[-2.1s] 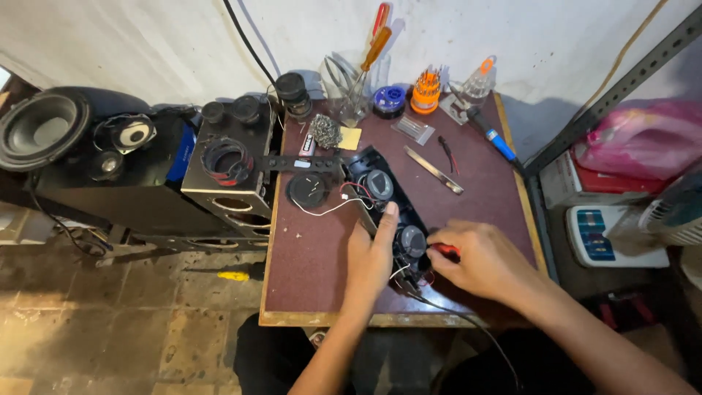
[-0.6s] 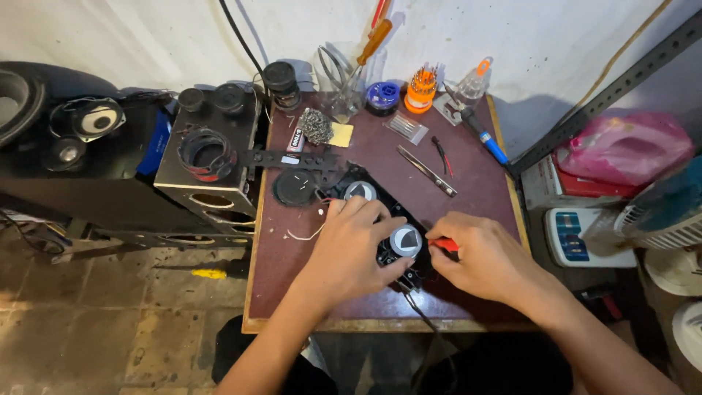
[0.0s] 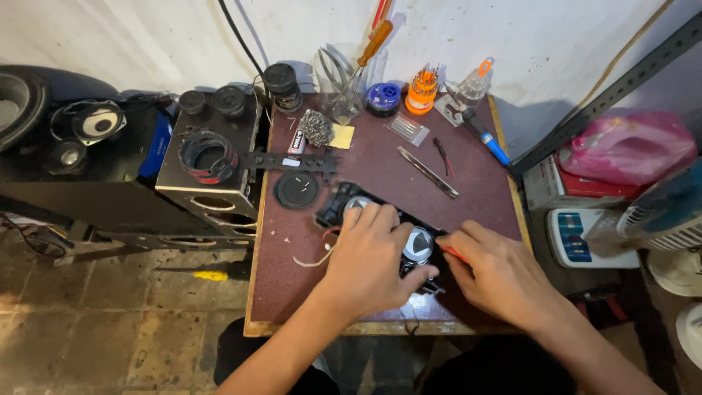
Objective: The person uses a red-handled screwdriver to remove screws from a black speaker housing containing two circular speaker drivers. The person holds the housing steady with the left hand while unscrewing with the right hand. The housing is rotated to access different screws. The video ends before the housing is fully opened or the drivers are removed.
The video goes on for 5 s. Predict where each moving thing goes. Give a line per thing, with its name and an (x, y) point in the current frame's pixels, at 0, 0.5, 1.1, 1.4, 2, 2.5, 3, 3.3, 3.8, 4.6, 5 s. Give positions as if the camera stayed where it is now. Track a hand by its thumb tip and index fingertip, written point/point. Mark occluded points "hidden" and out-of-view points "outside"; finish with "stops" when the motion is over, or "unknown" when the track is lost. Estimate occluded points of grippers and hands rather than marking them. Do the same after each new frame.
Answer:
black speaker housing with two drivers: (386, 234) (384, 248) (380, 257) stops
left hand: (437, 274)/(404, 243) (415, 286)/(411, 200) (417, 278)/(400, 220) (420, 283)/(400, 222) (429, 279)/(403, 221) (431, 281)/(407, 239) (430, 279)/(409, 233) (427, 278)/(408, 233) stops
right hand: (447, 258)/(440, 245) (446, 251)/(446, 240) (443, 258)/(445, 245) (440, 255)/(442, 243) (439, 252)/(447, 249) stops

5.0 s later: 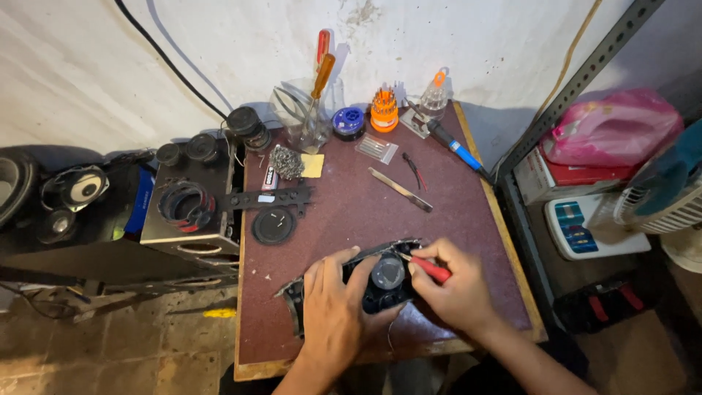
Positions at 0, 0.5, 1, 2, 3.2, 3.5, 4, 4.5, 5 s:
red-handled screwdriver: (426, 264) (424, 270) (416, 264) (425, 259) (414, 260) (411, 259) (412, 257) (416, 255) (422, 256)

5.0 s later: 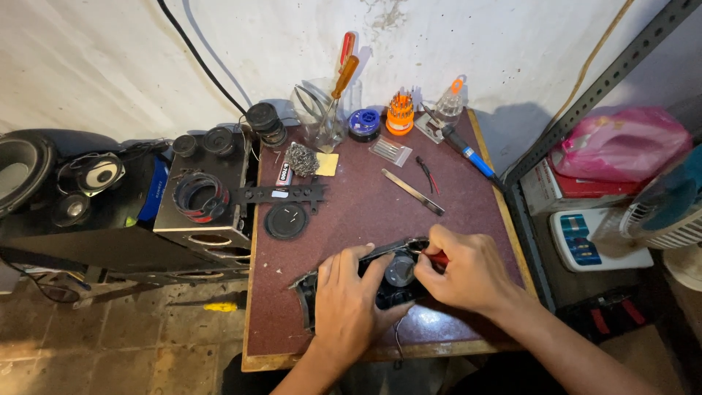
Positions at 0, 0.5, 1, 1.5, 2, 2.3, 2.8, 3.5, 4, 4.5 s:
right hand: (423, 255)/(437, 259) (424, 256)/(442, 262) (422, 265)/(432, 266) (427, 272)/(435, 273) (426, 267)/(434, 273) (424, 265)/(433, 270) (429, 265)/(434, 266) (430, 259)/(444, 267) (431, 256)/(449, 265) (437, 269)/(449, 273)

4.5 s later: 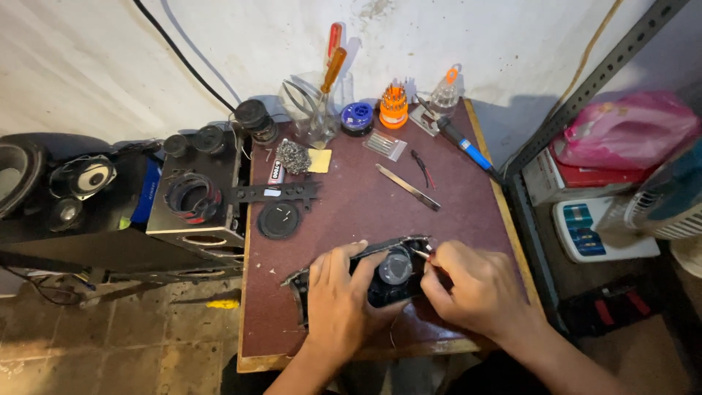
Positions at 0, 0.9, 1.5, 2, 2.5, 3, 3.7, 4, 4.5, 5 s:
right hand: (430, 267)/(443, 271) (427, 262)/(435, 263) (421, 269)/(432, 271) (429, 256)/(442, 258) (421, 267)/(433, 273) (426, 259)/(437, 263) (420, 264)/(429, 272) (426, 256)/(434, 262) (424, 251)/(440, 259) (427, 250)/(441, 257)

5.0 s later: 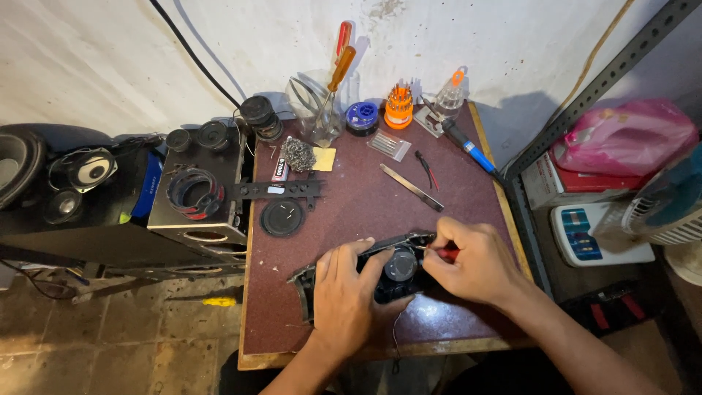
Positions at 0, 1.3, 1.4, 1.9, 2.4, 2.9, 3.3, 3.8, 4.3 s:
red-handled screwdriver: (441, 251) (444, 248) (444, 247) (443, 263) (439, 261) (447, 258) (447, 267) (444, 274) (441, 274)
right hand: (432, 250)/(447, 257) (429, 248)/(450, 253) (430, 248)/(451, 251) (432, 261)/(444, 266) (431, 260)/(440, 263) (438, 259)/(447, 259) (437, 268)/(449, 269) (433, 270)/(444, 276) (430, 270)/(445, 280)

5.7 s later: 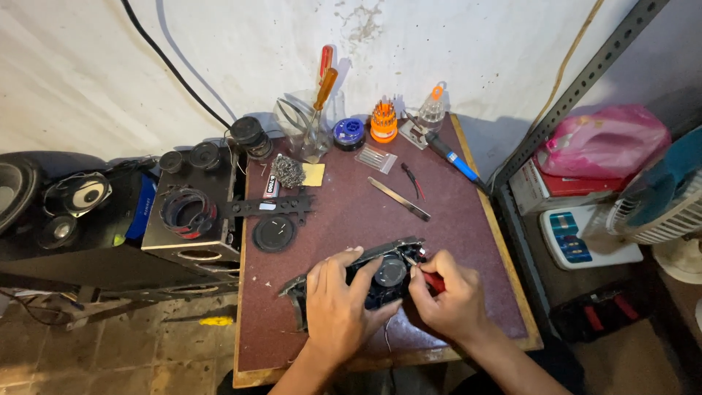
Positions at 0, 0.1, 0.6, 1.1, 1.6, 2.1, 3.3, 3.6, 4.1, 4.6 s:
red-handled screwdriver: (429, 276) (429, 277) (429, 274) (433, 278) (426, 277) (432, 283) (429, 278) (421, 268) (479, 251) (456, 272)
right hand: (414, 270)/(426, 279) (415, 271)/(426, 277) (415, 268)/(426, 272) (420, 274)/(431, 280) (417, 274)/(430, 286) (417, 276)/(428, 279) (420, 272)/(430, 282) (415, 270)/(427, 284) (469, 255)/(468, 231) (429, 270)/(438, 280)

